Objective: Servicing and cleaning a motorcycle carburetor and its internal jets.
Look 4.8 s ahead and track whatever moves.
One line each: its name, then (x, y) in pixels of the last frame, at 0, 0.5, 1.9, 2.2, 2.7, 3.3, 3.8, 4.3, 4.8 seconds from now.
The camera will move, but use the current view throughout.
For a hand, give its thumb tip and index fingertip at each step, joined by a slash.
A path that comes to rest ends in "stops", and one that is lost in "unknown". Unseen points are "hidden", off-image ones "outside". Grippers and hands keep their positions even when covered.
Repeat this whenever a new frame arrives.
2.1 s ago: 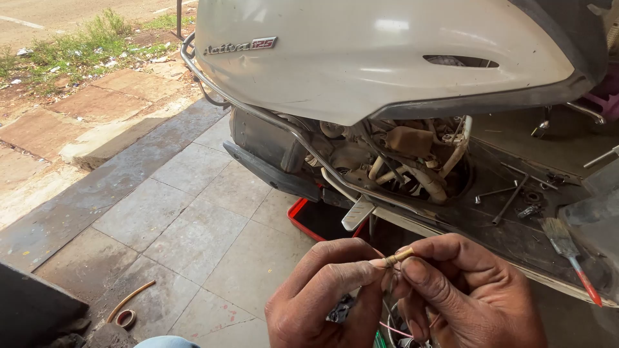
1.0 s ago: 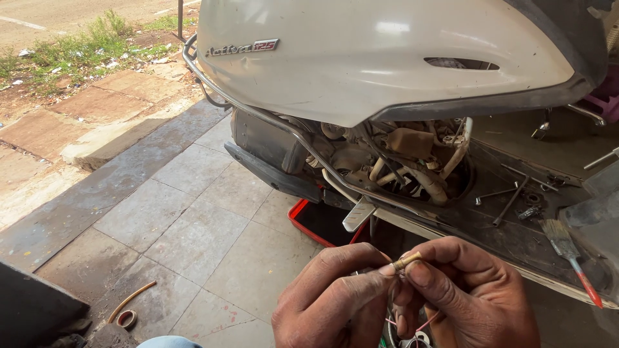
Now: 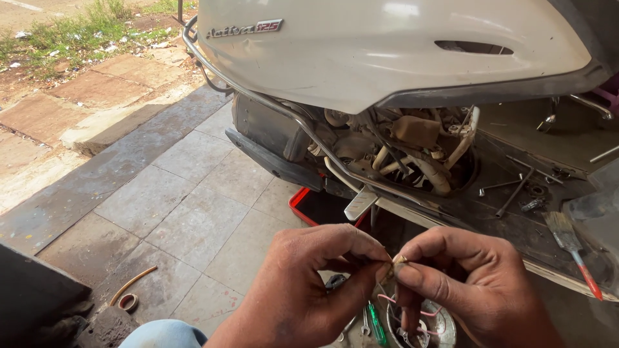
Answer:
small brass carburetor jet: (398, 263) (382, 256) (382, 242) (382, 241) (385, 235) (386, 234) (387, 236) (367, 221) (370, 227)
pink wire with frayed copper strands: (418, 311) (404, 298) (393, 288) (399, 283) (406, 279) (412, 279) (415, 279) (411, 274) (403, 267)
left hand: (376, 273)/(381, 264) (373, 269)/(372, 259) (363, 225)/(367, 232) (379, 252)/(379, 246) (377, 244)/(381, 242) (378, 245)/(382, 243) (379, 246)/(383, 244) (360, 237)/(361, 231) (366, 241)/(362, 233)
right hand: (410, 274)/(404, 266) (393, 262)/(385, 260) (396, 240)/(388, 239) (396, 241)/(388, 238) (403, 241)/(391, 229) (410, 243)/(396, 236) (420, 245)/(407, 235) (427, 245)/(417, 236) (420, 254)/(420, 245)

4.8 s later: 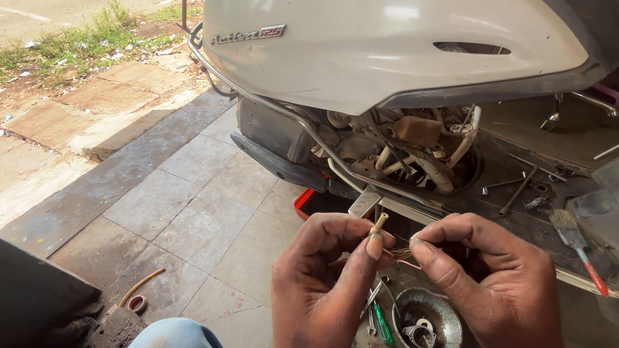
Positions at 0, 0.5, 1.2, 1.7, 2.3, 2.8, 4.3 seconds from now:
small brass carburetor jet: (378, 225) (388, 233) (390, 235) (392, 236) (393, 237) stops
pink wire with frayed copper strands: (411, 264) (413, 264) (441, 265) (444, 266) (447, 269) (447, 265) (408, 256)
left hand: (374, 238)/(371, 231) (385, 247)/(380, 240) (389, 248)/(383, 244) (391, 249)/(385, 245) (392, 250)/(384, 244) (393, 251)/(383, 240) (397, 255)/(386, 248)
right hand: (427, 251)/(427, 243) (426, 254)/(432, 249) (415, 256)/(426, 250) (415, 256)/(425, 250) (415, 261)/(425, 250) (418, 259)/(423, 247) (419, 257)/(417, 246)

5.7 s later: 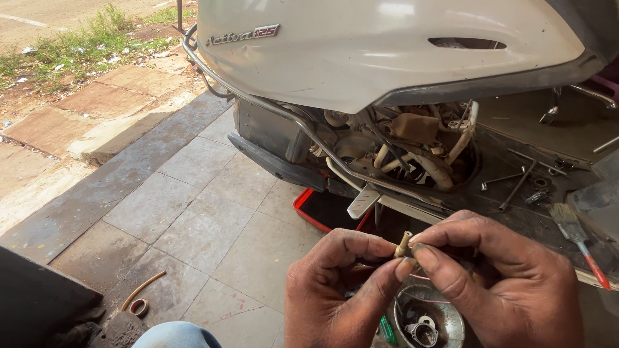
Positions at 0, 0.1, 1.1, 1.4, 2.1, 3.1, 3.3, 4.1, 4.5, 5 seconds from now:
small brass carburetor jet: (403, 244) (405, 244) (407, 250) (407, 254) (410, 250) (399, 251) (400, 252) (406, 263) (408, 261) (412, 246)
pink wire with frayed copper strands: (421, 277) (424, 282) (430, 293) (433, 293) (439, 287) (427, 300) (427, 297) (407, 281) (428, 274) (423, 275)
left hand: (404, 263)/(393, 254) (406, 265)/(395, 256) (408, 268)/(398, 264) (409, 271)/(399, 266) (407, 266)/(392, 258) (389, 266)/(387, 254) (390, 268)/(386, 254) (379, 261)/(373, 247) (378, 262)/(374, 245) (411, 271)/(393, 250)
right hand: (429, 254)/(429, 248) (432, 257)/(428, 245) (430, 256)/(425, 250) (428, 260)/(421, 254) (431, 252)/(421, 238) (415, 256)/(406, 245) (413, 258)/(408, 248) (424, 254)/(412, 248) (425, 252)/(411, 249) (432, 240)/(413, 233)

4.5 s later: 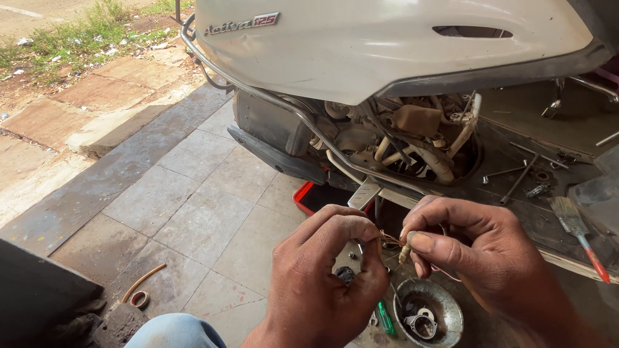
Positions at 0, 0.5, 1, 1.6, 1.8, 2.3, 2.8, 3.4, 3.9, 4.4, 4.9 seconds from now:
small brass carburetor jet: (405, 251) (409, 236) (386, 224) (346, 199) (366, 209) (377, 218) (382, 222) (386, 225) (395, 230) stops
pink wire with frayed copper strands: (426, 263) (420, 265) (414, 258) (424, 247) (427, 248) (424, 249) (417, 252) (412, 254) (411, 255) (412, 253) (413, 249)
left hand: (375, 251)/(370, 234) (407, 260)/(390, 239) (383, 238)/(380, 231) (343, 211)/(345, 214) (362, 223)/(362, 225) (374, 226)/(377, 237) (371, 231)/(384, 242) (375, 233)/(387, 246) (389, 243)/(386, 247) (388, 243)/(385, 246) (395, 247)/(385, 241)
right hand: (423, 241)/(409, 239) (430, 230)/(410, 223) (414, 236)/(398, 227) (434, 233)/(433, 223) (439, 236)/(438, 225) (446, 243)/(443, 232) (444, 252)/(438, 240) (438, 256)/(436, 246) (438, 259)/(447, 246) stops

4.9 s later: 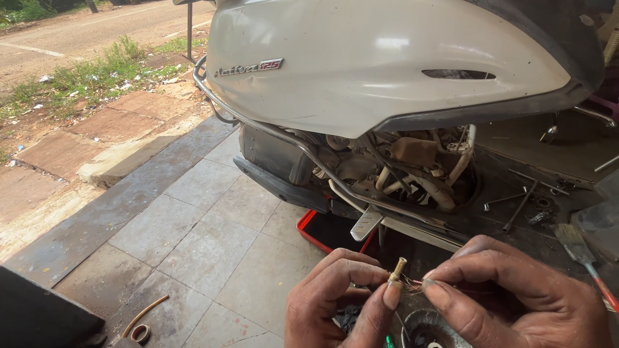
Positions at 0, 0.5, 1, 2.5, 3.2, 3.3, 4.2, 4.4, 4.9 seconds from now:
small brass carburetor jet: (398, 271) (400, 272) (399, 276) (403, 279) stops
pink wire with frayed copper strands: (417, 285) (417, 281) (416, 287) (451, 295) (452, 299) (454, 299) (460, 304) stops
left hand: (399, 285)/(389, 278) (400, 290)/(391, 282) (402, 291)/(390, 283) (407, 291)/(392, 287) (408, 293)/(393, 288) stops
right hand: (439, 291)/(445, 281) (443, 289)/(442, 279) (435, 303)/(435, 277) (427, 307)/(424, 282) (426, 305)/(424, 283) (427, 305)/(425, 283) (427, 302)/(426, 278) (430, 308)/(424, 282) (425, 307)/(423, 285)

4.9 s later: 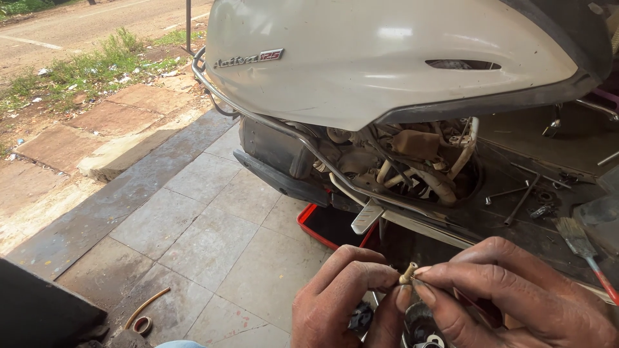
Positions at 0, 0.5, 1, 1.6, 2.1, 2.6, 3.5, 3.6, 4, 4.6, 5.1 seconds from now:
small brass carburetor jet: (408, 274) (401, 256) (393, 251) (385, 241) (371, 234) (372, 228) (372, 233) (388, 244) (390, 245) (380, 245) (374, 242)
pink wire with frayed copper strands: (462, 298) (425, 297) (431, 301) (426, 293) (422, 291) (415, 287) (420, 282) (427, 285) (418, 281) (405, 290) (398, 279)
left hand: (413, 286)/(395, 280) (400, 272)/(391, 266) (394, 265)/(386, 264) (383, 253)/(378, 248) (368, 245)/(366, 248) (367, 243)/(374, 238) (366, 246)/(370, 242) (379, 255)/(386, 248) (385, 258)/(384, 249) (377, 255)/(373, 248) (372, 252)/(368, 246)
right hand: (429, 298)/(427, 276) (419, 265)/(418, 250) (409, 260)/(405, 250) (395, 244)/(391, 240) (396, 247)/(392, 246) (416, 253)/(405, 244) (420, 238)/(406, 227) (416, 237)/(406, 226) (411, 241)/(408, 230) (399, 246)/(398, 235) (408, 240)/(402, 234)

